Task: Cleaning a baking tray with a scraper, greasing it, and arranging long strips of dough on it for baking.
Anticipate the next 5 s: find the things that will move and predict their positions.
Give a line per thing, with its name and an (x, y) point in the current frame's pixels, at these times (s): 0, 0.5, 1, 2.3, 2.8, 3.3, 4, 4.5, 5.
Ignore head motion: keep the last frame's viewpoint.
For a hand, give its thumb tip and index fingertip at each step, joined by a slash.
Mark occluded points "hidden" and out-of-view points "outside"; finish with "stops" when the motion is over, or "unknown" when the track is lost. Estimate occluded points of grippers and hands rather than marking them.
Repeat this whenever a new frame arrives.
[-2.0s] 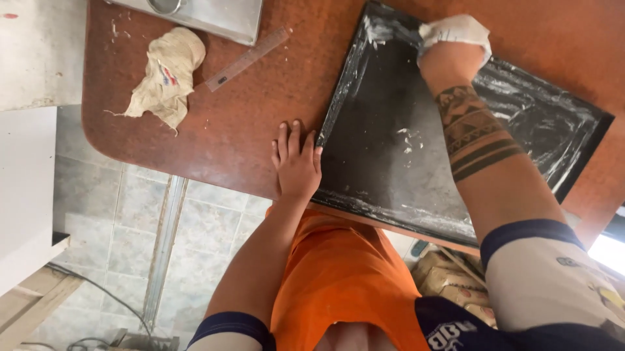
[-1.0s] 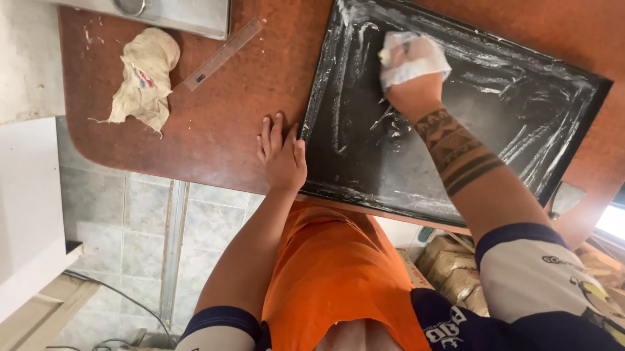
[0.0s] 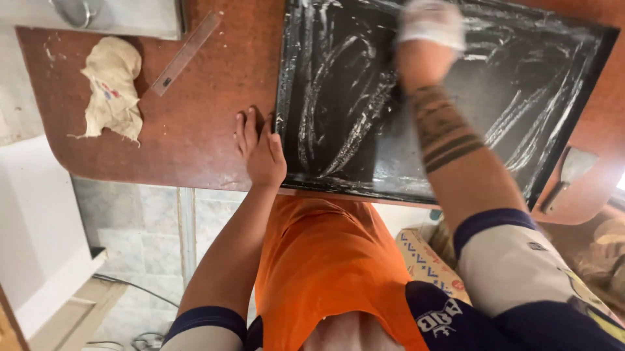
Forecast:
white plastic wrapper with butter: (431, 24) (501, 99) (469, 163) (373, 56) (358, 100) (328, 169) (143, 134) (156, 137) hidden
left hand: (274, 136)/(272, 116) (277, 135)/(272, 118) (277, 132)/(269, 118) (274, 133)/(266, 114) (275, 139)/(272, 115) (272, 139)/(262, 114) (199, 204)/(188, 192) (249, 201)/(256, 188) (324, 209)/(326, 199)
right hand: (431, 25)/(420, 24) (433, 114)/(437, 114) (441, 148)/(443, 144) (364, 56)/(368, 42) (338, 96)/(340, 93) (317, 172)/(317, 182) (151, 149)/(152, 127) (349, 193)/(348, 184) (338, 294)/(333, 292)

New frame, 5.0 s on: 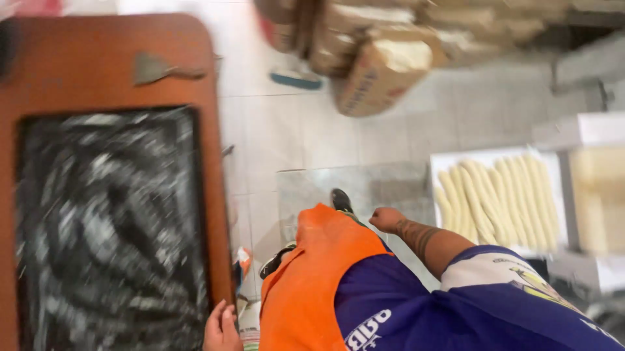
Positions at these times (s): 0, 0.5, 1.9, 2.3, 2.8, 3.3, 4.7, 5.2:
long dough strip: hidden hidden hidden hidden hidden (545, 215) (467, 214) (466, 217)
shorter dough strip: hidden hidden hidden hidden hidden (541, 215) (469, 215) (472, 217)
bunch of dough strips: hidden hidden (492, 212) (490, 210) (501, 214) (574, 212) (537, 202) (537, 202)
left hand: (226, 311)/(226, 302) (317, 225)/(311, 223) (466, 193)/(465, 186) (460, 184)/(457, 171) (477, 207)/(471, 200) (556, 186)/(555, 161) (469, 191)/(466, 186) (472, 200)/(458, 192)
right hand: (371, 220)/(375, 220) (421, 227)/(414, 232) (486, 251)/(483, 255) (492, 249)/(491, 249) (485, 236)/(482, 237) (563, 258)/(579, 257) (466, 238)/(461, 248) (472, 236)/(466, 242)

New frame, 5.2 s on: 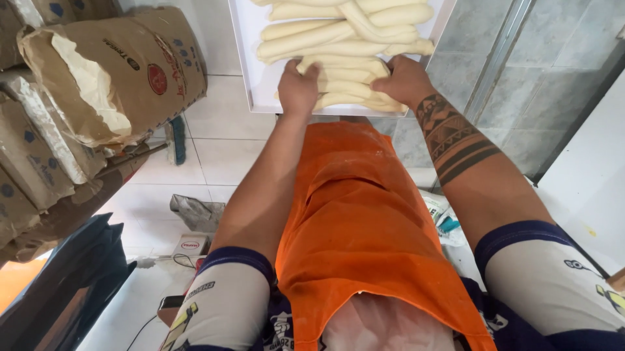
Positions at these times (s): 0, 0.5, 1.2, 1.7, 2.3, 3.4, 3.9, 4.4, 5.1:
long dough strip: (344, 62) (367, 75) (334, 101) (256, 281) outside outside outside outside outside
shorter dough strip: (344, 75) (355, 86) (337, 117) (270, 271) outside (305, 321) (306, 326) stops
left hand: (315, 62)/(301, 60) (356, 107)/(350, 94) (293, 161)/(284, 149) (288, 304)/(279, 293) outside (335, 334)/(334, 334) outside outside (338, 344)/(337, 350)
right hand: (373, 87)/(384, 77) (374, 90)/(381, 75) (402, 131)/(392, 112) (285, 258)/(279, 241) outside outside unknown

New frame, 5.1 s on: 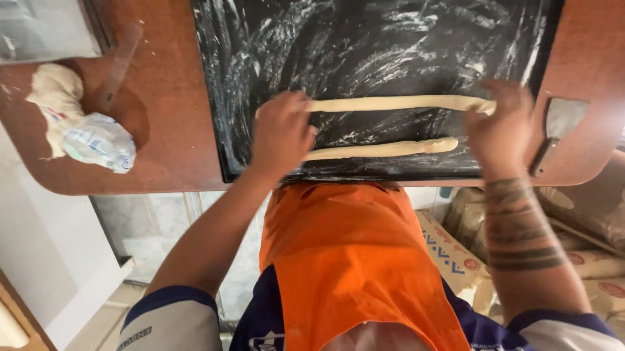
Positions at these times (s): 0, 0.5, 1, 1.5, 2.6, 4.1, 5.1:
long dough strip: (381, 102) (379, 102) (378, 102) (376, 102) (386, 71) (381, 58) (365, 96)

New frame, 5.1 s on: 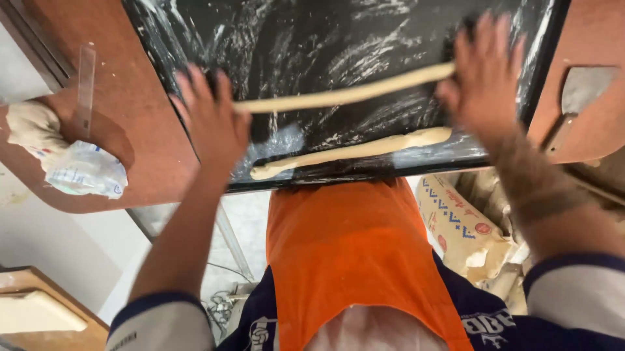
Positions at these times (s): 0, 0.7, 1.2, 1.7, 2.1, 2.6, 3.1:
long dough strip: (344, 97) (348, 81) (360, 69) (326, 96) (356, 62) (360, 45) (355, 76)
left hand: (244, 105)/(220, 72) (339, 136)/(341, 98) (331, 116)/(322, 63) unknown
right hand: (439, 78)/(460, 31) (360, 132)/(369, 80) (408, 91)/(429, 37) (454, 66)/(479, 16) (479, 84)/(501, 28) (501, 15)/outside (376, 85)/(381, 58)

